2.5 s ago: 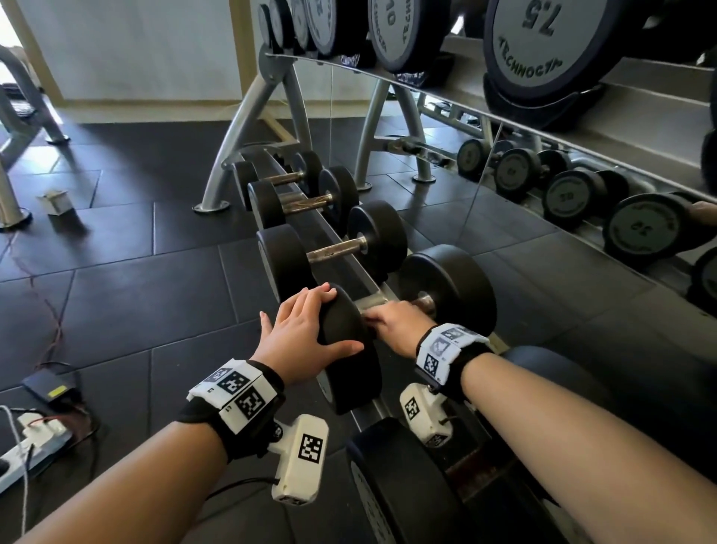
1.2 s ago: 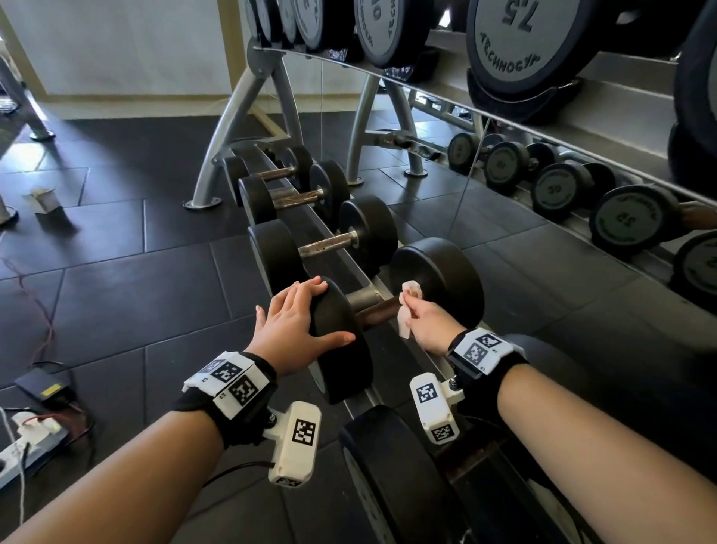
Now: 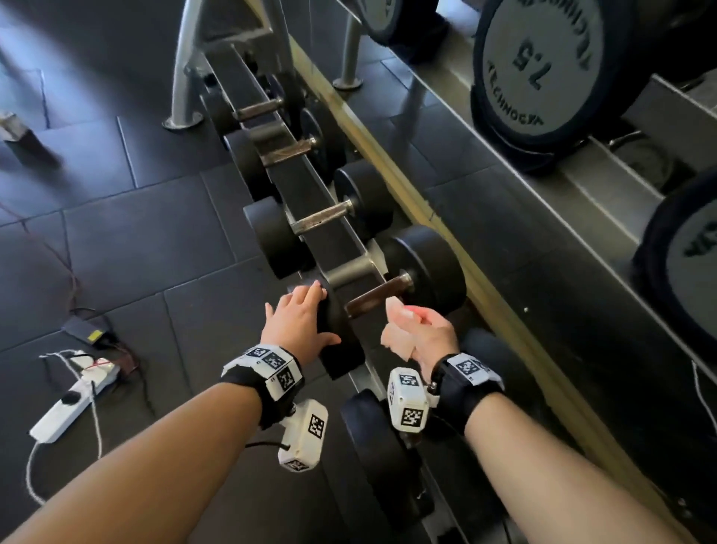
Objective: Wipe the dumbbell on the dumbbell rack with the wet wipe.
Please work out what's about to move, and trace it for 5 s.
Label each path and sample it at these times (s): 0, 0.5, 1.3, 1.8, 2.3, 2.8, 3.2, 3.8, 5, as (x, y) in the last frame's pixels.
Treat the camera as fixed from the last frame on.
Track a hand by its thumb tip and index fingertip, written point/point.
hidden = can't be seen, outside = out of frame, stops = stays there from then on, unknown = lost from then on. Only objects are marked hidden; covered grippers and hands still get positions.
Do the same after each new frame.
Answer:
white wet wipe: (398, 328) (393, 314) (374, 302) (372, 303) (372, 279) (364, 281) (355, 255) (361, 264) (355, 261)
left hand: (340, 337)/(321, 285) (328, 311)/(325, 286) (328, 313)/(315, 279) (327, 313)/(318, 281) (330, 310)/(320, 278) (329, 305)/(320, 274) (329, 304)/(320, 274) (330, 307)/(320, 274) (319, 298)/(318, 275)
right hand: (389, 307)/(395, 315) (394, 309)/(383, 326) (366, 311)/(364, 301) (368, 299)/(360, 300) (368, 269)/(363, 280) (379, 294)/(361, 294) (372, 256)/(353, 254) (377, 264)/(358, 268) (370, 254)/(355, 255)

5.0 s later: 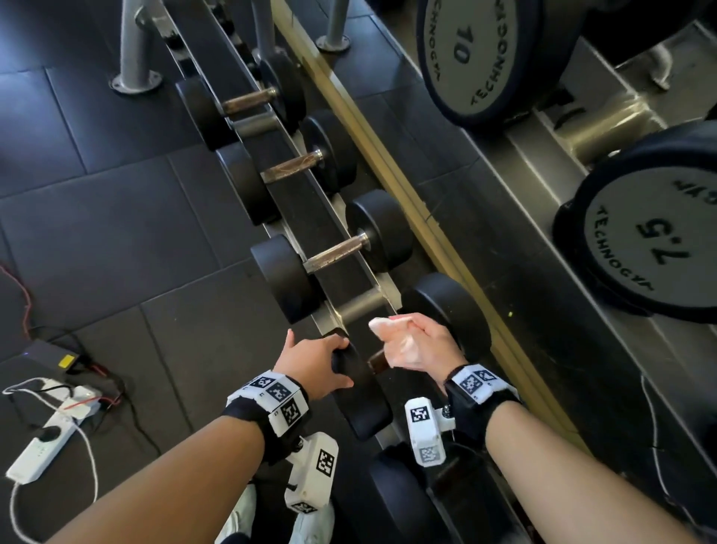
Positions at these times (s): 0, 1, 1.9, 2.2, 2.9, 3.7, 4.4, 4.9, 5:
white wet wipe: (390, 333) (327, 242) (336, 230) (303, 248) (317, 242) (333, 237) (323, 262) (357, 262) (353, 253)
left hand: (352, 375)/(345, 339) (299, 262)/(284, 225) stops
right hand: (406, 326)/(389, 326) (328, 229)/(327, 228) (350, 249)/(330, 231) (321, 250)/(302, 248) (330, 255)/(311, 245) (337, 258)/(322, 247) (325, 265)/(316, 261) (363, 270)/(363, 250) (354, 257)/(354, 242)

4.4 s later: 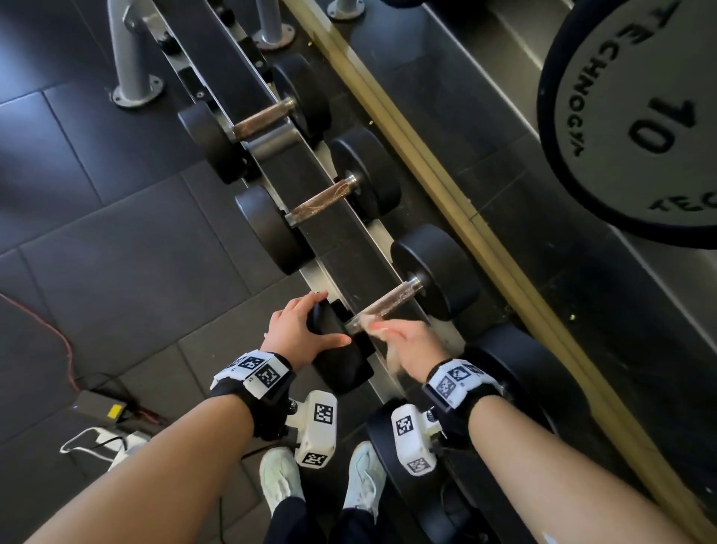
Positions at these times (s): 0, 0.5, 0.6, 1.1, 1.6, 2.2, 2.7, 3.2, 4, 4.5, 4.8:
white wet wipe: (375, 330) (413, 319) (409, 311) (379, 323) (364, 328) (366, 327) (383, 316) (386, 320) (324, 229) (300, 185) (311, 186)
left hand: (348, 338)/(322, 291) (347, 338)/(324, 292) (346, 337)/(324, 291) (347, 339)/(325, 293) (346, 339)/(323, 293) (347, 338)/(324, 293) (348, 338)/(323, 292) (347, 338)/(323, 292) (267, 234)/(272, 218) (254, 197)/(254, 177) (270, 203)/(261, 184)
right hand: (379, 334)/(367, 327) (422, 329)/(420, 305) (410, 314)/(409, 298) (381, 318)/(375, 315) (363, 337)/(355, 332) (367, 342)/(357, 332) (373, 340)/(368, 315) (384, 329)/(380, 317) (321, 219)/(340, 212) (296, 181)/(296, 179) (310, 179)/(310, 161)

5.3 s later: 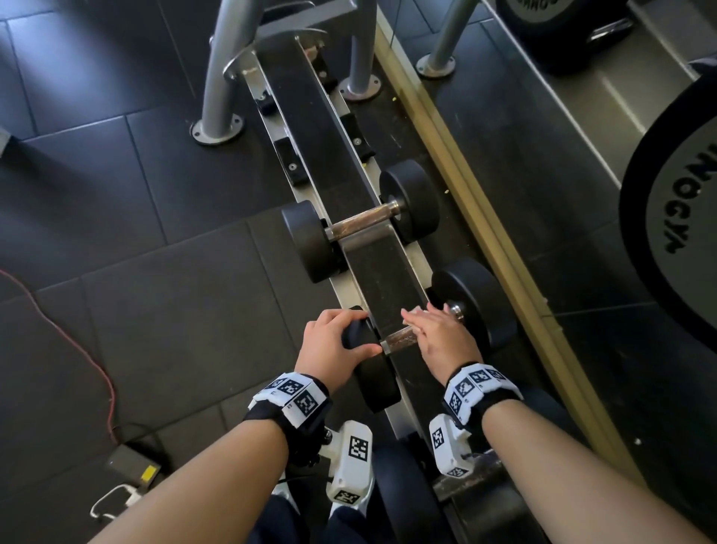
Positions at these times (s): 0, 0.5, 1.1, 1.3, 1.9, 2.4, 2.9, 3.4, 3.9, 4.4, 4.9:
white wet wipe: (412, 317) (431, 305) (407, 317) (411, 316) (403, 319) (433, 308) (457, 336) (396, 354) (452, 347) (424, 346) (432, 340)
right hand: (419, 328)/(403, 311) (437, 332)/(422, 308) (420, 345)/(400, 319) (430, 340)/(406, 316) (418, 337)/(398, 320) (447, 349)/(428, 308) (460, 340)/(456, 315) (398, 354)/(387, 353) (461, 355)/(466, 338) (425, 345)/(433, 324) (428, 345)/(447, 325)

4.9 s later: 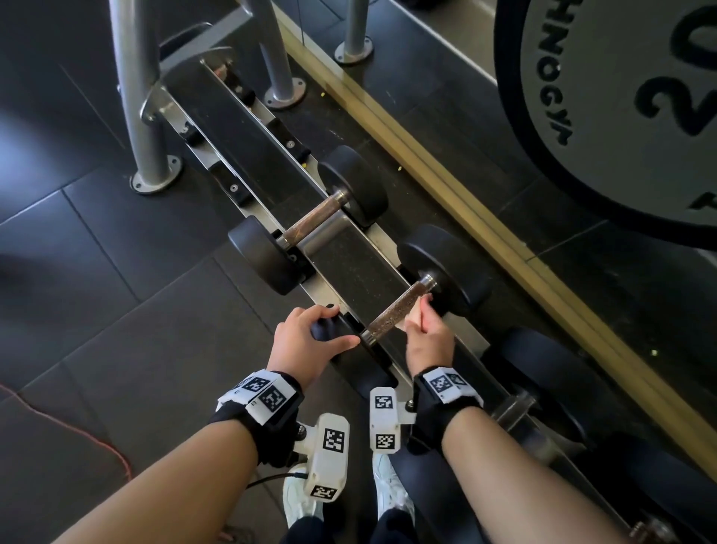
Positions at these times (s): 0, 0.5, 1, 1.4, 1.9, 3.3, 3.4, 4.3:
white wet wipe: (412, 315) (417, 320) (423, 325) (388, 341) (387, 287) (370, 319) (370, 308) (305, 185)
left hand: (354, 338)/(337, 309) (355, 337)/(336, 306) (355, 338)/(336, 309) (356, 337)/(336, 310) (354, 337)/(335, 308) (356, 339)/(337, 307) (355, 339)/(337, 308) (273, 250)/(243, 220)
right hand: (408, 321)/(422, 296) (424, 322)/(430, 296) (432, 337)/(434, 309) (388, 336)/(380, 322) (413, 304)/(381, 282) (381, 315)/(365, 319) (376, 303)/(368, 310) (320, 198)/(307, 181)

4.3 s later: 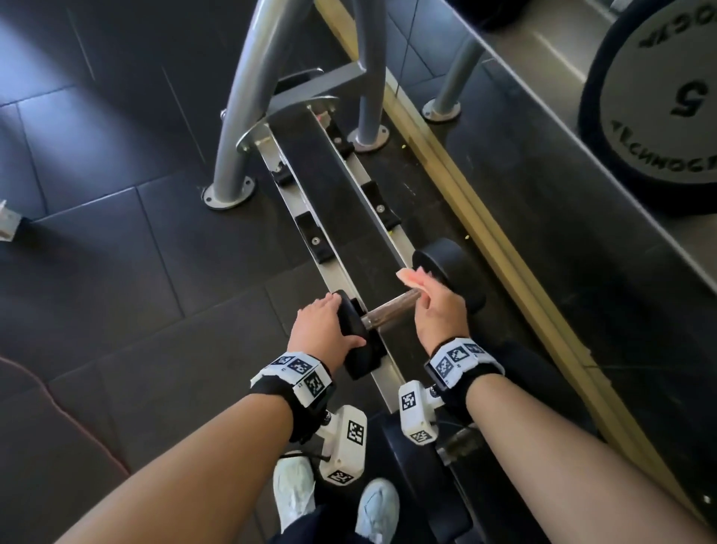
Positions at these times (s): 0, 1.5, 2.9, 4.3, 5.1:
white wet wipe: (410, 278) (380, 313) (414, 310) (390, 304) (396, 278)
right hand: (424, 296)/(412, 273) (388, 333)/(363, 314) (421, 305)/(419, 291) (391, 294)/(398, 293) (397, 281)/(390, 255)

